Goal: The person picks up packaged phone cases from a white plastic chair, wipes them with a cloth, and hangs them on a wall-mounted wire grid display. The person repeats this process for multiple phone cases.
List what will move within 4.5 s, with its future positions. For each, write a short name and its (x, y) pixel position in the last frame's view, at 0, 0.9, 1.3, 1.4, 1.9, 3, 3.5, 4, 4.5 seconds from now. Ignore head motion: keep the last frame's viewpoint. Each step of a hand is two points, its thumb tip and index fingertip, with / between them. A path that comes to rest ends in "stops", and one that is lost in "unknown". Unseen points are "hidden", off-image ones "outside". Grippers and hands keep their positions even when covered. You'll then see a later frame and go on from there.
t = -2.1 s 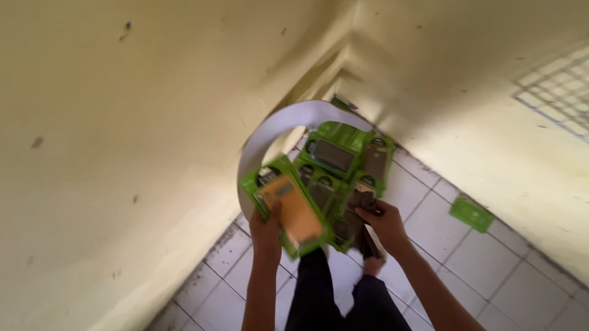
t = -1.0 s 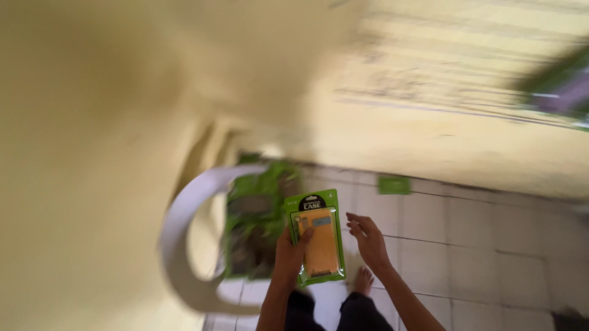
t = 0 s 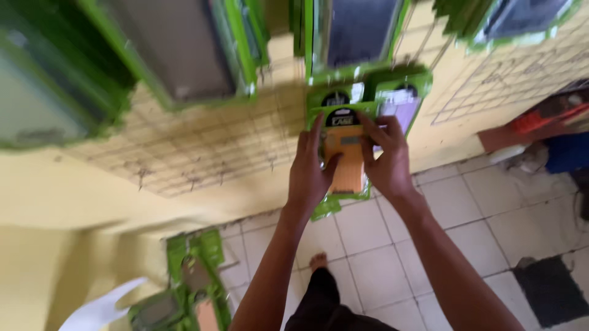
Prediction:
orange phone case in green package: (344, 156) (338, 149) (331, 135) stops
dark gray phone case in green package: (155, 310) (155, 310) (155, 310) (155, 310) (155, 310) (155, 310) (142, 321) outside outside
dark brown wiping cloth: outside outside outside outside outside (161, 322) (133, 314) outside outside
left hand: (340, 160)/(318, 115) (336, 155)/(310, 117) (315, 206)/(286, 178) (295, 238)/(270, 216) outside outside (149, 329)/outside outside outside
right hand: (365, 143)/(358, 117) (348, 147)/(349, 114) (340, 211)/(340, 184) (331, 231)/(329, 206) (236, 309)/(227, 294) (165, 327)/(173, 312) (141, 318)/(142, 303) outside/(181, 318) outside

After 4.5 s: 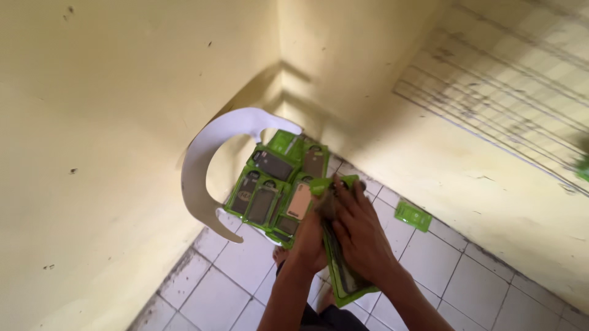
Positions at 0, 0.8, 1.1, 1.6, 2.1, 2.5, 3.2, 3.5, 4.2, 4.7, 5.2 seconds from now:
dark gray phone case in green package: (342, 248) (425, 290) (432, 285) (373, 231) (345, 234) (269, 208) (253, 225) (258, 225) (449, 256) outside outside
dark brown wiping cloth: (331, 207) (460, 273) (527, 265) (391, 262) (399, 248) (329, 205) (283, 199) (281, 194) (274, 190) stops
left hand: (316, 199)/(342, 192) (422, 255)/(450, 248) (423, 258)/(442, 250) (350, 207)/(379, 196) (322, 229)/(323, 209) (253, 210)/(259, 203) (242, 220)/(247, 218) (250, 220)/(255, 219) (446, 243)/(446, 240) outside outside
right hand: (335, 225)/(331, 200) (464, 300)/(484, 275) (516, 268)/(528, 241) (397, 297)/(392, 271) (389, 259)/(392, 238) (311, 217)/(315, 201) (283, 200)/(286, 193) (286, 204)/(289, 188) (472, 267)/(492, 250) outside outside

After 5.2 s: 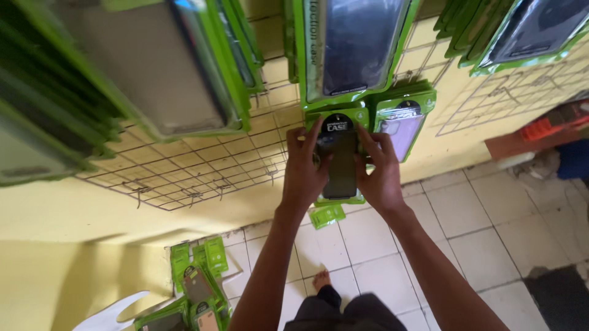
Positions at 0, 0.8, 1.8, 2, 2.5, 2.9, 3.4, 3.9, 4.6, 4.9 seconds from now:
peach phone case in green package: (206, 321) (206, 321) (206, 321) (206, 321) (206, 321) (206, 321) (206, 321) (211, 327) outside outside
dark brown wiping cloth: outside outside outside outside outside outside (204, 317) (244, 324) outside outside
left hand: (331, 158)/(320, 117) (327, 156)/(320, 118) outside outside outside outside outside outside outside outside
right hand: (359, 159)/(358, 124) (352, 167)/(356, 132) (297, 314)/(289, 301) outside outside outside (213, 306)/(207, 297) (242, 312)/(245, 312) outside/(237, 324) outside/(162, 322)

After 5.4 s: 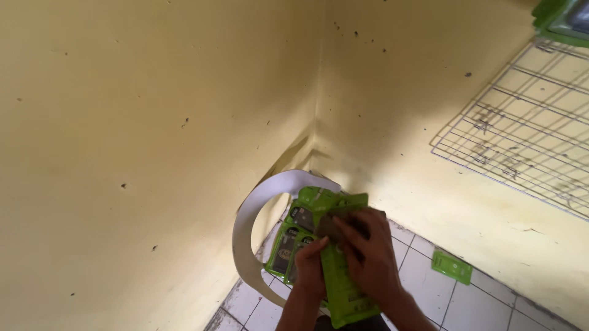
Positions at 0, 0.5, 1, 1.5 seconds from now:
peach phone case in green package: (348, 262) (350, 269) (306, 220) (330, 226)
dark brown wiping cloth: (339, 225) (384, 191) (328, 261) (363, 247)
left hand: (324, 240)/(342, 230) (325, 238)/(345, 235) (274, 189)/(305, 183) (295, 219)/(290, 198)
right hand: (343, 244)/(337, 219) (382, 203)/(375, 184) (312, 295)/(299, 265) (357, 240)/(357, 234)

